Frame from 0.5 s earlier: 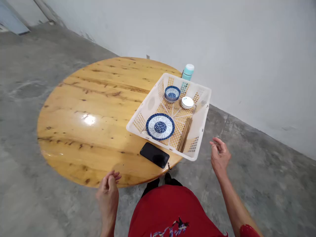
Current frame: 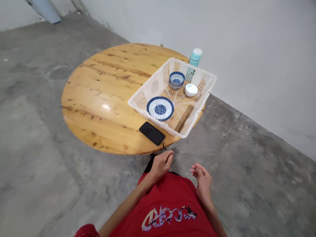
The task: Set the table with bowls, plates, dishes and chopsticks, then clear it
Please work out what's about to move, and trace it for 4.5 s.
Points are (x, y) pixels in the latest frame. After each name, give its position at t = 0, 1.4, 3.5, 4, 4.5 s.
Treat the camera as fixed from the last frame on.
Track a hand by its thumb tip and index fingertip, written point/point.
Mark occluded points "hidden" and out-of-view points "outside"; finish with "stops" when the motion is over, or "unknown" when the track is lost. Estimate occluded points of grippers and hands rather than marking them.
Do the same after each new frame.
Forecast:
blue and white patterned plate: (160, 109) (160, 109) (159, 108) (149, 80) (50, 122)
left hand: (171, 157)/(174, 154) (85, 181)/(93, 178) unknown
right hand: (196, 167)/(196, 165) (107, 181)/(110, 179) (166, 112)/(168, 112) unknown

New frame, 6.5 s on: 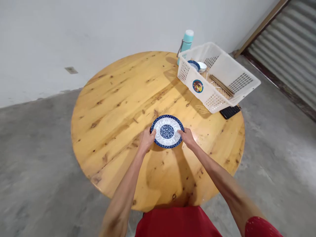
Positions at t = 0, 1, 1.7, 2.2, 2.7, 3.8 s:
blue and white patterned plate: (167, 131) (161, 111) (161, 110) (161, 110) (165, 106) (210, 152)
left hand: (155, 130)/(154, 134) (150, 109)/(150, 113) (151, 108)/(149, 112) (148, 108)/(145, 108) (153, 104)/(150, 102) (196, 145)/(194, 145)
right hand: (179, 131)/(179, 134) (172, 113)/(174, 115) (172, 112)/(171, 115) (176, 111)/(175, 110) (181, 112)/(180, 110) (222, 161)/(221, 159)

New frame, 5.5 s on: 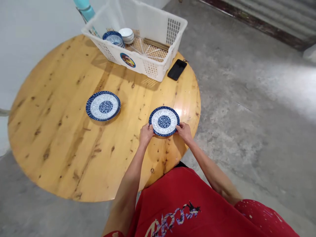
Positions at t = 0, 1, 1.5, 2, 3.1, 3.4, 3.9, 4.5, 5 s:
left hand: (152, 125)/(152, 130) (152, 127)/(154, 130) (150, 132)/(151, 134) (142, 161)/(143, 159) (91, 189)/(98, 184) (101, 186)/(107, 181) (86, 159)/(91, 158) (84, 108)/(87, 111) (90, 108)/(87, 110)

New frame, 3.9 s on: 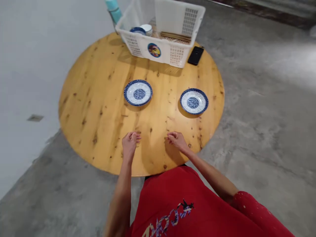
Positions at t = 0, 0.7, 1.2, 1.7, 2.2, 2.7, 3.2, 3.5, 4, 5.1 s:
blue and white patterned plate: (138, 93) (137, 93) (138, 93) (140, 107) (148, 135) stops
left hand: (135, 134)/(137, 134) (122, 95)/(123, 98) (126, 95)/(122, 98) (126, 109)/(122, 114) (135, 132)/(131, 137) (137, 134)/(133, 139) (137, 135)/(133, 140) (136, 133)/(131, 138) (137, 132)/(131, 137) (137, 136)/(137, 140)
right hand: (169, 137)/(167, 136) (149, 96)/(150, 101) unknown

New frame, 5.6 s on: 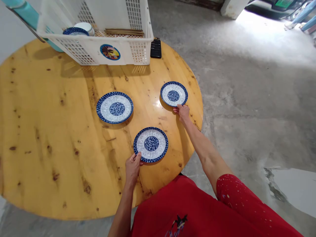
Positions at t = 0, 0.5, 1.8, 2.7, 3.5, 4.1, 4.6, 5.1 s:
blue and white patterned plate: (115, 107) (115, 107) (115, 107) (115, 107) (115, 107) (117, 108) (83, 134) (71, 146)
left hand: (141, 153)/(142, 157) (140, 152)/(140, 159) (144, 155)/(145, 161) (140, 157)/(142, 163) (101, 131)/(107, 135) (102, 114)/(99, 112) (66, 149)/(68, 154) (51, 159)/(55, 162)
right hand: (178, 105)/(178, 106) (180, 110)/(178, 114) (168, 144)/(167, 144) (165, 145)/(163, 144) (148, 120)/(149, 119) unknown

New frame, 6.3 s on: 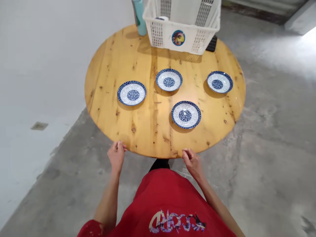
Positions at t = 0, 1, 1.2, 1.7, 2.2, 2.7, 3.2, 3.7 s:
blue and white patterned plate: (132, 93) (132, 93) (132, 93) (132, 93) (131, 94) (124, 103) (128, 103) (125, 104)
left hand: (121, 143)/(124, 144) (75, 151)/(80, 151) (73, 138)/(79, 138) (86, 113)/(90, 116) (118, 93)/(116, 96) (112, 100)/(109, 104) (116, 99)/(111, 101) (113, 99)/(108, 100)
right hand: (184, 153)/(181, 153) (123, 158)/(120, 160) (111, 154)/(110, 156) (122, 121)/(124, 124) (133, 105)/(133, 106) (123, 115)/(122, 116) (125, 116)/(122, 118) (122, 116)/(119, 118)

